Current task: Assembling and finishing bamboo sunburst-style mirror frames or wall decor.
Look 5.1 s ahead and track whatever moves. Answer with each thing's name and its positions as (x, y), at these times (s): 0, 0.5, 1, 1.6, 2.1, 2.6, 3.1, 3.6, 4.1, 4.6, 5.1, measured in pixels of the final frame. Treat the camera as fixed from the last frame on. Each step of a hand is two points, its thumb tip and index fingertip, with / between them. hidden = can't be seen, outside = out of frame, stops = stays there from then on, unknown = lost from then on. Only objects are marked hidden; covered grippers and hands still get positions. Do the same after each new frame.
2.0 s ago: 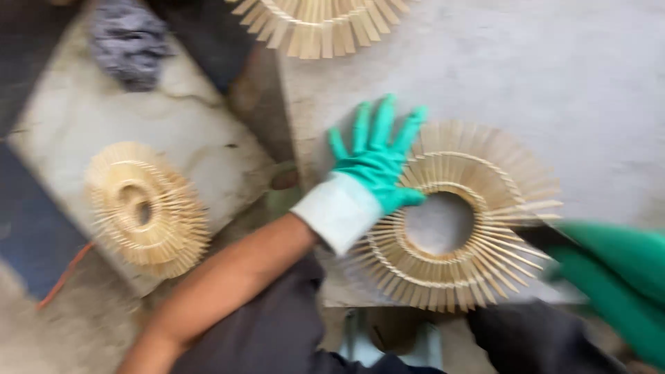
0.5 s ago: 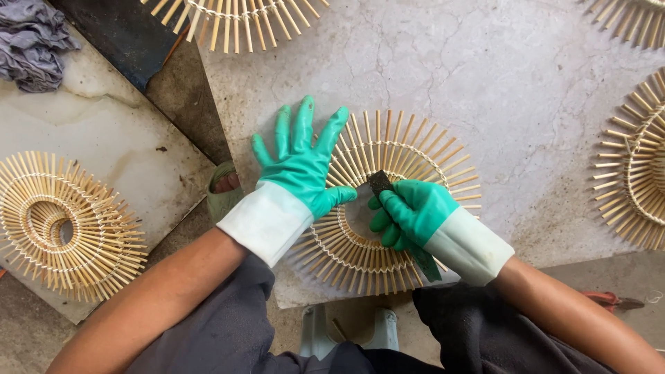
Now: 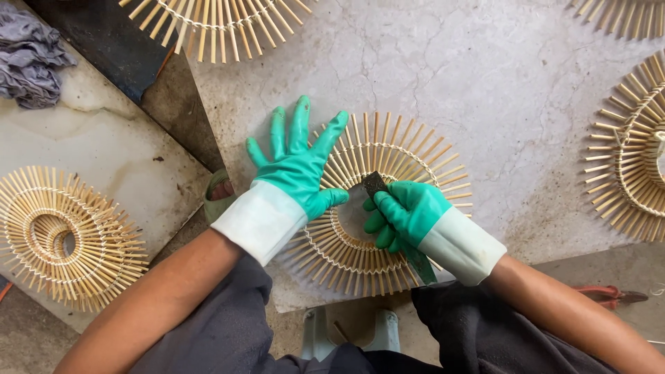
bamboo sunburst frame: (370, 212) (369, 208) (371, 206) (366, 211) (365, 211) (366, 212) (366, 213) (368, 213) (366, 206) (370, 196) (366, 192)
green-handled putty knife: (401, 228) (405, 219) (399, 222) (400, 225) (406, 228) (396, 227) (399, 229) (407, 240) (407, 236) (417, 224) (405, 231)
left hand: (346, 205)/(343, 116) (345, 206)/(329, 115) (349, 200)/(331, 108) (347, 201)/(333, 111) (345, 207)/(326, 114) (346, 202)/(332, 112) (347, 204)/(331, 113) (348, 204)/(324, 110) (336, 205)/(303, 109) (335, 203)/(294, 110) (340, 193)/(295, 99)
right hand: (379, 197)/(372, 213) (381, 193)/(376, 211) (375, 192)/(369, 209) (377, 193)/(369, 209) (382, 195)/(374, 212) (372, 197)/(366, 213) (376, 199)/(369, 215) (375, 231)/(378, 231) (382, 230)/(384, 223) (387, 223)/(385, 216) (380, 226)/(374, 211)

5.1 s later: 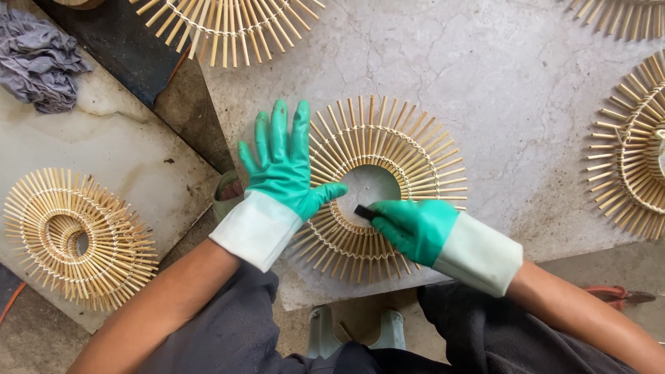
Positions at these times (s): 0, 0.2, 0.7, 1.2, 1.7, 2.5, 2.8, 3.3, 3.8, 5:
bamboo sunburst frame: (369, 195) (367, 198) (374, 195) (377, 194) (374, 197) (372, 195) (374, 214) (376, 219) (357, 204) (357, 204)
green-handled putty knife: (407, 232) (413, 227) (417, 221) (419, 220) (416, 221) (535, 144) (530, 148) (530, 148) (530, 148) (520, 144)
left hand: (344, 196)/(301, 106) (343, 197)/(302, 107) (342, 197)/(301, 110) (342, 202)/(303, 113) (342, 202)/(304, 112) (308, 169)/(277, 111) (285, 196)/(284, 170) (278, 221)/(281, 205) (255, 214)/(251, 195) (265, 200)/(259, 173)
right hand: (382, 226)/(377, 212) (382, 225)/(376, 212) (391, 218)/(383, 205) (391, 218)/(390, 208) (387, 216)/(384, 206) (535, 130)/(552, 109) (510, 171)/(512, 168) (474, 213)/(487, 238) (509, 163)/(493, 161) (512, 151)/(535, 156)

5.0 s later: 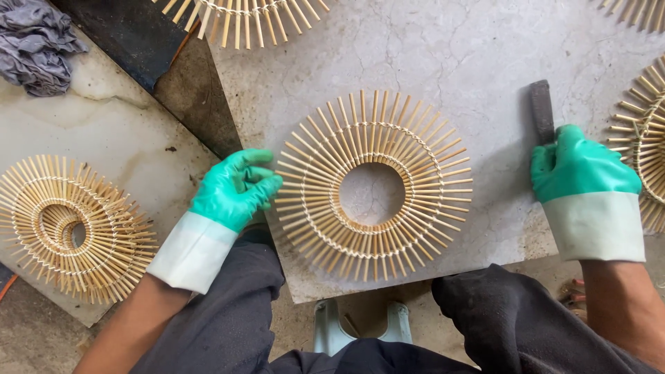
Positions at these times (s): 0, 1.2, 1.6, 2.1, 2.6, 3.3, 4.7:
green-handled putty knife: (548, 140) (397, 208) (400, 212) (410, 213) (393, 208) (404, 224) (514, 160)
left hand: (276, 187)/(270, 159) (297, 191)/(288, 169) (299, 192)/(294, 173) (301, 191)/(294, 170) (299, 188)/(294, 172) (300, 190)/(295, 174) (313, 159)/(282, 101)
right hand: (537, 148)/(561, 154) (386, 209)/(394, 205) (392, 208)/(403, 209) (398, 205)/(410, 209) (386, 206)/(403, 209) (396, 220)/(400, 213) (509, 153)/(500, 155)

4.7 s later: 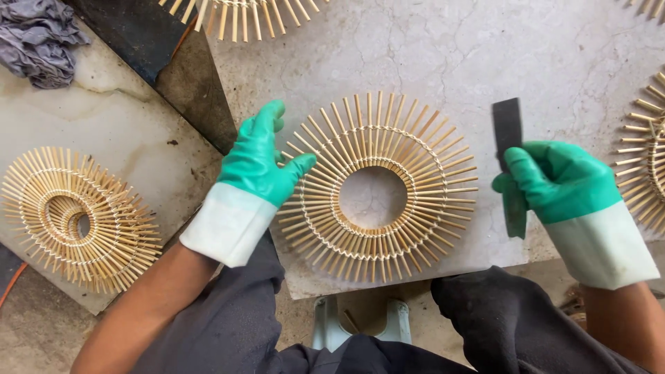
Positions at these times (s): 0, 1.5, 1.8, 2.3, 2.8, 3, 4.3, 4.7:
bamboo sunburst frame: (373, 196) (377, 158) (373, 161) (378, 156) (383, 157) (388, 152) (368, 148) (363, 157)
green-handled putty knife: (511, 168) (561, 176) stops
left hand: (309, 163)/(278, 106) (327, 181)/(320, 149) (344, 170)/(328, 143) (344, 158)/(329, 130) (349, 158)/(334, 143) (351, 152)/(340, 139) unknown
right hand: (507, 161)/(498, 161) (457, 144)/(470, 147) (379, 131)/(386, 132) (393, 123)/(409, 129) (424, 161)/(441, 167) (434, 165)/(443, 168) (479, 154)/(487, 164) (635, 154)/(588, 121)

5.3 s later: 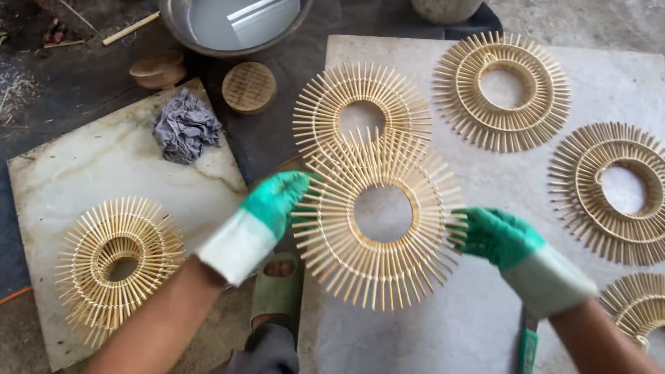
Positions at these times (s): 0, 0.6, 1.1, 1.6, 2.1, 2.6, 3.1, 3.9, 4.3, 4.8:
bamboo sunburst frame: (382, 214) (366, 146) (412, 134) (412, 134) (412, 134) hidden hidden hidden hidden hidden
bamboo sunburst frame: (120, 258) (120, 258) (152, 253) (169, 263) (278, 185) (449, 292) (453, 293) (453, 291) (457, 291) (459, 285)
left hand: (301, 179)/(312, 178) (299, 139)/(286, 134) (219, 239)/(198, 217) (207, 279)/(190, 267) (294, 253)/(285, 216) (424, 344)/(435, 317) (431, 340)/(441, 316) (426, 338)/(442, 317) (442, 344)/(456, 313) (437, 333)/(449, 312)
right hand: (488, 212)/(462, 212) (426, 114)/(424, 118) (362, 161)/(357, 166) (415, 283)/(398, 280) outside (460, 368)/(447, 360) (457, 370)/(447, 362) (458, 367)/(449, 365) (455, 366)/(444, 360) (461, 365)/(447, 361)

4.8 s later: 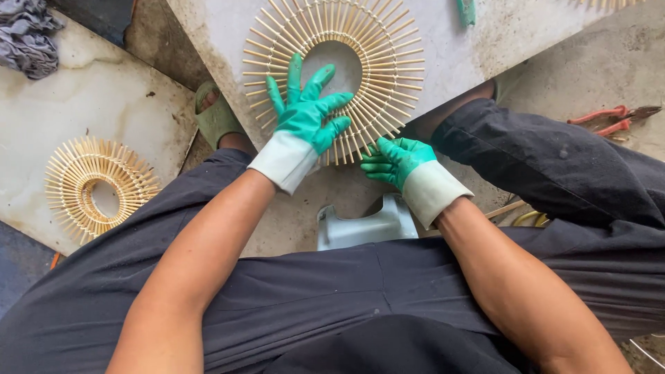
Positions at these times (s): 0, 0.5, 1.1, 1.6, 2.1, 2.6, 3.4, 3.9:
bamboo sunburst frame: (331, 71) (334, 70) (332, 79) (339, 83) (336, 80) (337, 75) (337, 77) (332, 85)
left hand: (347, 129)/(348, 104) (341, 129)/(345, 107) (328, 133)/(345, 113) (349, 137)/(355, 106) (326, 129)/(354, 112) (354, 132)/(356, 106) stops
right hand: (382, 140)/(374, 146) (378, 139)/(373, 145) (382, 142)/(379, 146) (378, 150)/(373, 152) (389, 136)/(381, 139) (390, 131)/(383, 135) (384, 146)/(379, 152) (383, 146)/(378, 153)

